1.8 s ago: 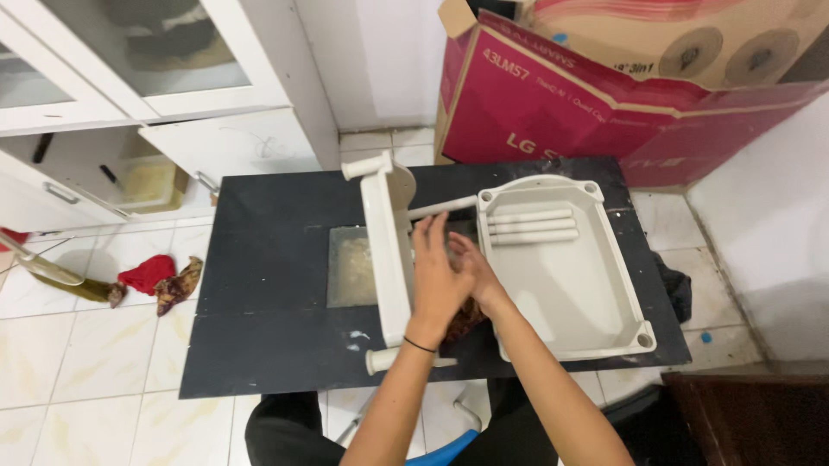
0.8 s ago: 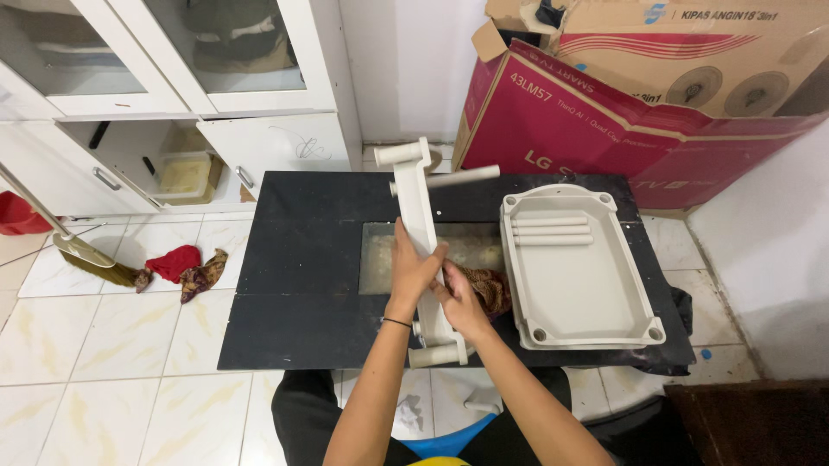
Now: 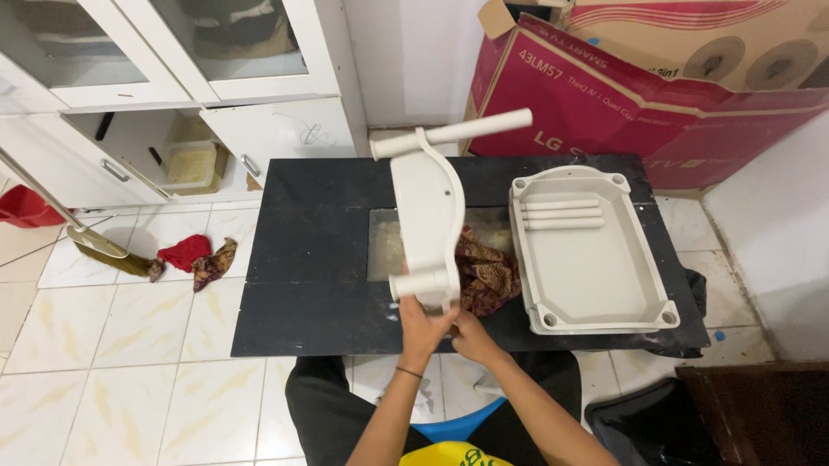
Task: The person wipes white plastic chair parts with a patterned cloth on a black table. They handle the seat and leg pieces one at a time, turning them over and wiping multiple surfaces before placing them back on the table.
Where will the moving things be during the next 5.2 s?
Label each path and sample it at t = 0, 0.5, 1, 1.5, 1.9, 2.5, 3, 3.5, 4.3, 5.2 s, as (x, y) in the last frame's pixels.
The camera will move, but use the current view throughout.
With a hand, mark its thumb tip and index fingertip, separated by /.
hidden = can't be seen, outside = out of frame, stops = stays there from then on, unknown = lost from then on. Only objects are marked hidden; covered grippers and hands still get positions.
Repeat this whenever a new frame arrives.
white plastic tray with short feet: (427, 227) (441, 233) (417, 247) (433, 258) (426, 260) (380, 263) (378, 258) (369, 248) (372, 241) (379, 238)
white plastic leg tube: (479, 127) (496, 137) (346, 187) (390, 269) (426, 279) (483, 263) (484, 272) (480, 267) (465, 306) (462, 308)
left hand: (456, 302)/(416, 270) (461, 319)/(423, 282) (327, 278)/(373, 268) (384, 297)/(408, 297) (402, 304)/(413, 304) (422, 305)/(402, 301) (420, 307)/(391, 300) (414, 292)/(378, 288) (402, 290)/(364, 288) (373, 299)/(373, 309)
right hand: (453, 330)/(440, 312) (445, 247)/(448, 217) (472, 294)/(453, 267) (506, 295)/(486, 284) (470, 329)/(452, 290) (465, 308)/(457, 294) (462, 294)/(469, 266) (467, 303)/(449, 282) (447, 323)/(441, 314) (444, 321)/(436, 317)

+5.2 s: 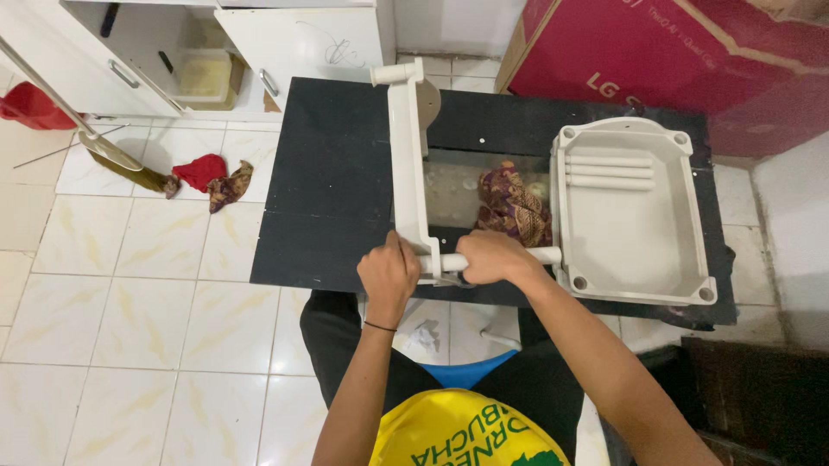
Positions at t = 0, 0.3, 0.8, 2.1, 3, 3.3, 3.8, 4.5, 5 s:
white plastic leg tube: (500, 259) (499, 259) (499, 259) (497, 257) (498, 263) (496, 262) (509, 259) (486, 271) (487, 261)
brown and purple patterned cloth: (513, 207) (513, 207) (513, 207) (513, 207) (513, 207) (513, 207) (513, 207) (515, 211) (521, 261)
left hand: (401, 240)/(399, 251) (397, 238)/(397, 247) (396, 237)/(397, 247) (397, 235)/(396, 245) (402, 232)/(396, 242) (410, 233)/(395, 235) (506, 300)/(488, 260) (491, 298)/(492, 290) (486, 266)/(497, 283)
right hand: (474, 271)/(465, 265) (467, 272)/(461, 258) (471, 270)/(464, 264) (469, 270)/(462, 264) (479, 264)/(473, 256) (474, 266)/(473, 250) (495, 244)/(487, 247) (520, 246)/(520, 236) (548, 287)/(551, 292)

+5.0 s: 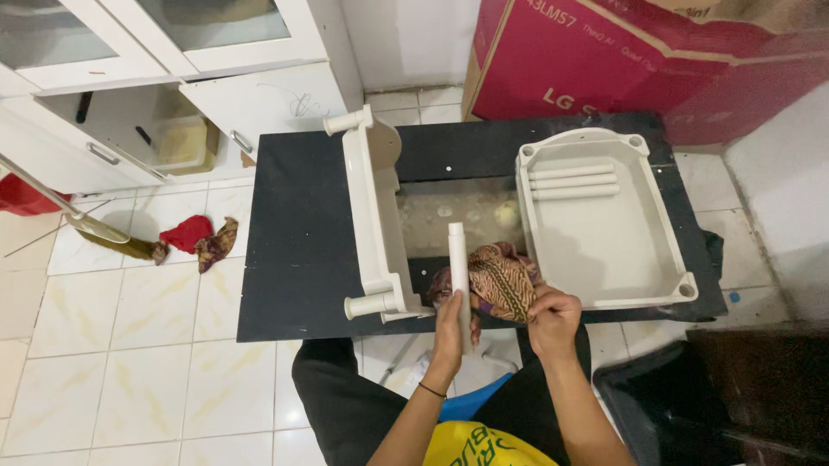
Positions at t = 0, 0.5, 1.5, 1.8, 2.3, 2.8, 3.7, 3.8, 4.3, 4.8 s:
white plastic leg tube: (460, 286) (492, 300) (520, 336) (509, 357) (485, 324) (517, 354) (528, 299) (530, 301) (472, 305) (457, 295)
brown and purple patterned cloth: (494, 281) (459, 281) (482, 303) (467, 311) (459, 313) (475, 362) (469, 332) (470, 324) (518, 287) (492, 291)
left hand: (459, 291)/(473, 306) (473, 312)/(496, 325) (496, 337)/(522, 367) (494, 342)/(516, 385) (477, 341)/(495, 367) (531, 393)/(517, 402) (539, 366)/(527, 339) (538, 367)/(529, 346) (458, 283)/(459, 300) (412, 243)/(408, 290)
right hand: (524, 303)/(526, 309) (488, 305)/(503, 281) (550, 269)/(527, 260) (538, 284)/(507, 268) (481, 322)/(483, 301) (526, 315)/(511, 299) (512, 289)/(508, 283) (506, 285)/(507, 278) (462, 318)/(469, 304) (458, 314)/(464, 296)

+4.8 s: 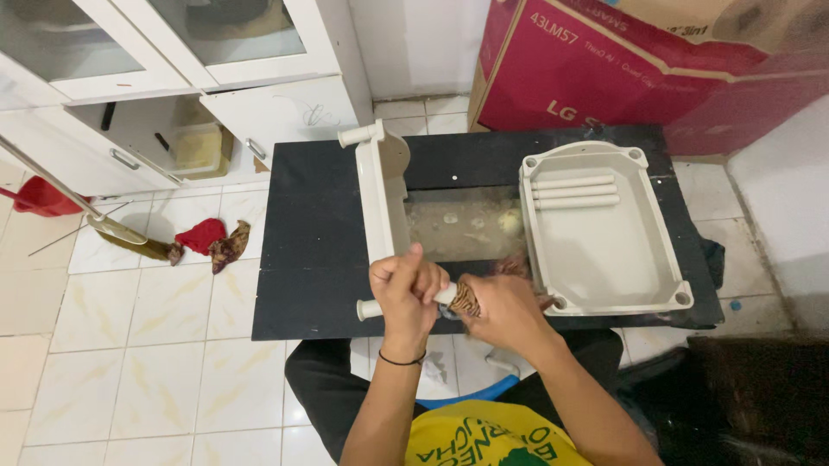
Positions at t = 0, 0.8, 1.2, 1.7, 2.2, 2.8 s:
white plastic leg tube: (456, 296) (461, 301) (465, 307) (470, 309) (474, 304) (445, 315)
brown and purple patterned cloth: (490, 293) (489, 319) (486, 344) (478, 344) (491, 301) (518, 401)
left hand: (413, 247)/(410, 291) (411, 243)/(413, 287) (436, 248)/(423, 290) (449, 253)/(450, 297) (472, 284)/(479, 240) (407, 268)/(386, 241)
right hand: (458, 315)/(463, 297) (466, 325)/(467, 307) (466, 340)/(471, 333) (463, 338)/(467, 323) (466, 321)/(470, 313) (494, 384)/(467, 357)

